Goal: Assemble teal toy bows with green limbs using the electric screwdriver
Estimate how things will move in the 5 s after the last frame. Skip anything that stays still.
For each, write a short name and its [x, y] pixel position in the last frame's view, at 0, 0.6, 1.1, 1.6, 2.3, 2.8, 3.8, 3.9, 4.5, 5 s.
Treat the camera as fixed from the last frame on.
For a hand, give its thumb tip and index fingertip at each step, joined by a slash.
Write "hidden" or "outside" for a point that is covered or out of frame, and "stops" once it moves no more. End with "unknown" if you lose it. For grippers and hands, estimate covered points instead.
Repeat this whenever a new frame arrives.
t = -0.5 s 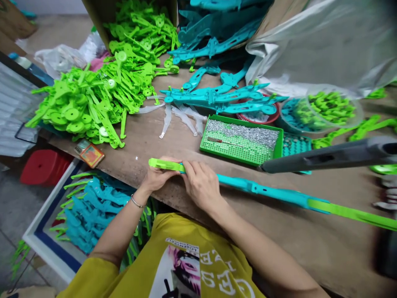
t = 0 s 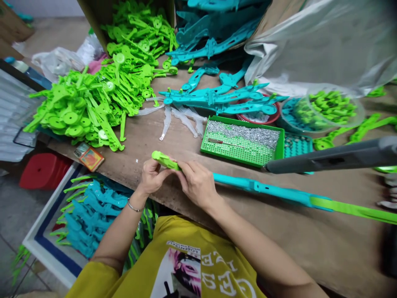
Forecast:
teal toy bow with green limbs: [256, 186] [245, 180] [226, 193] [210, 191] [225, 183] [218, 191] [218, 186] [218, 186] [205, 182] [216, 175]
left hand: [175, 170]/[173, 163] [175, 162]/[174, 157] [171, 192]/[178, 182] [168, 182]/[176, 184] [172, 182]/[176, 186] [165, 176]/[163, 179] [288, 252]/[275, 250] [287, 251]/[274, 251] [291, 251]/[275, 247] [199, 177]/[199, 159]
right hand: [177, 170]/[176, 164] [226, 183]/[225, 173] [211, 184]/[207, 178] [168, 165]/[171, 155] [150, 170]/[153, 167] [245, 184]/[235, 179] [334, 203]/[305, 203] [334, 206]/[308, 208] [319, 212]/[305, 213] [351, 149]/[346, 146]

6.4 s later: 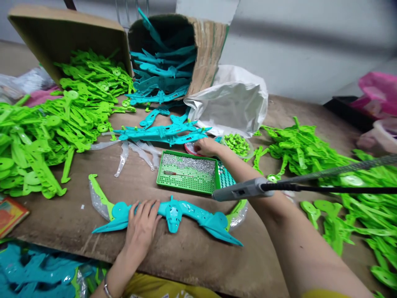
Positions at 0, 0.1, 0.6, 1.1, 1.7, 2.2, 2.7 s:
teal toy bow with green limbs: [174, 213] [174, 213] [175, 217] [177, 222] [178, 223] [178, 221] [171, 221]
left hand: [157, 212]/[160, 202] [157, 212]/[161, 202] [159, 216]/[161, 206] [162, 229]/[161, 216] [162, 229]/[162, 215] [160, 226]/[161, 211] [150, 223]/[148, 214]
right hand: [200, 153]/[196, 152] [200, 152]/[196, 152] [201, 150]/[200, 149] [217, 215]/[221, 216] [206, 218]/[206, 224] [212, 237]/[215, 219] [225, 240]/[225, 236]

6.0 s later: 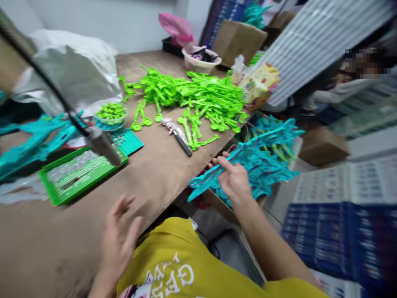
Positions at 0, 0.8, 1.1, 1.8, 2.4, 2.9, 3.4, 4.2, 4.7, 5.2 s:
teal bow half-shell with wires: [225, 168] [102, 206] [104, 203] [103, 206] [103, 210] [114, 204] [114, 202] [107, 204] stops
right hand: [216, 157]/[221, 159] [132, 190]/[132, 186] [137, 144]/[132, 143] [121, 146]/[122, 147] [124, 144]/[124, 145] [134, 184]/[133, 186] [133, 183]/[131, 186] [118, 145]/[119, 148] [128, 152]/[127, 153] [125, 187]/[123, 191]

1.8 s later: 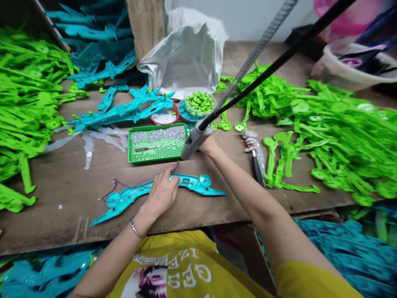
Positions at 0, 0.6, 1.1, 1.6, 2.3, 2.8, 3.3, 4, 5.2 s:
teal bow half-shell with wires: [160, 185] [160, 189] [169, 190] [172, 189] [165, 186] [164, 189] [166, 189] [159, 192] [147, 194]
left hand: [176, 184]/[179, 183] [177, 191]/[178, 177] [181, 208]/[169, 173] [174, 203]/[172, 176] [168, 201]/[163, 173] [169, 204]/[162, 175] [170, 205]/[164, 176] [175, 214]/[162, 179] [177, 197]/[177, 203]
right hand: [192, 137]/[193, 139] [197, 137]/[196, 138] [193, 183]/[190, 184] [192, 182]/[189, 183] [191, 136]/[191, 138] [199, 147]/[197, 149] [184, 181]/[180, 182] [169, 174]/[170, 168] [175, 200]/[168, 200]

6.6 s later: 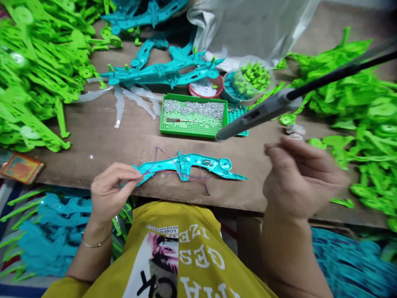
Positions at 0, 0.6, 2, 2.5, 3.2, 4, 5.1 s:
left hand: [143, 177]/[143, 177] [166, 174]/[167, 171] [160, 169]/[149, 159] [177, 178]/[171, 170] [177, 185]/[181, 184] [175, 182]/[172, 178] [185, 158]/[182, 160]
right hand: [270, 150]/[284, 141] [170, 156]/[168, 160] [278, 170]/[307, 159] [185, 184]/[178, 176] [190, 178]/[187, 181] [200, 162]/[196, 164] [204, 160]/[200, 162]

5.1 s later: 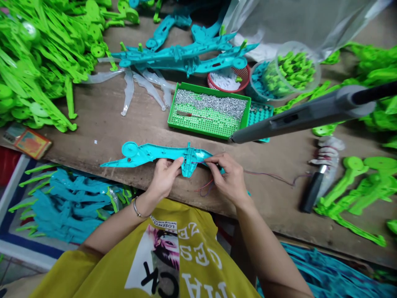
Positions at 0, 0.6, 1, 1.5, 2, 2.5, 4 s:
left hand: [188, 157]/[185, 158] [185, 158]/[184, 160] [178, 165]/[179, 166] [181, 161]/[180, 160] [171, 157]/[176, 159] [166, 157]/[170, 157] [164, 160]/[167, 161]
right hand: [210, 162]/[204, 163] [199, 162]/[195, 163] [198, 161]/[194, 162] [198, 161]/[195, 162] [190, 166]/[187, 162] [187, 175]/[191, 166] [193, 164]/[191, 153]

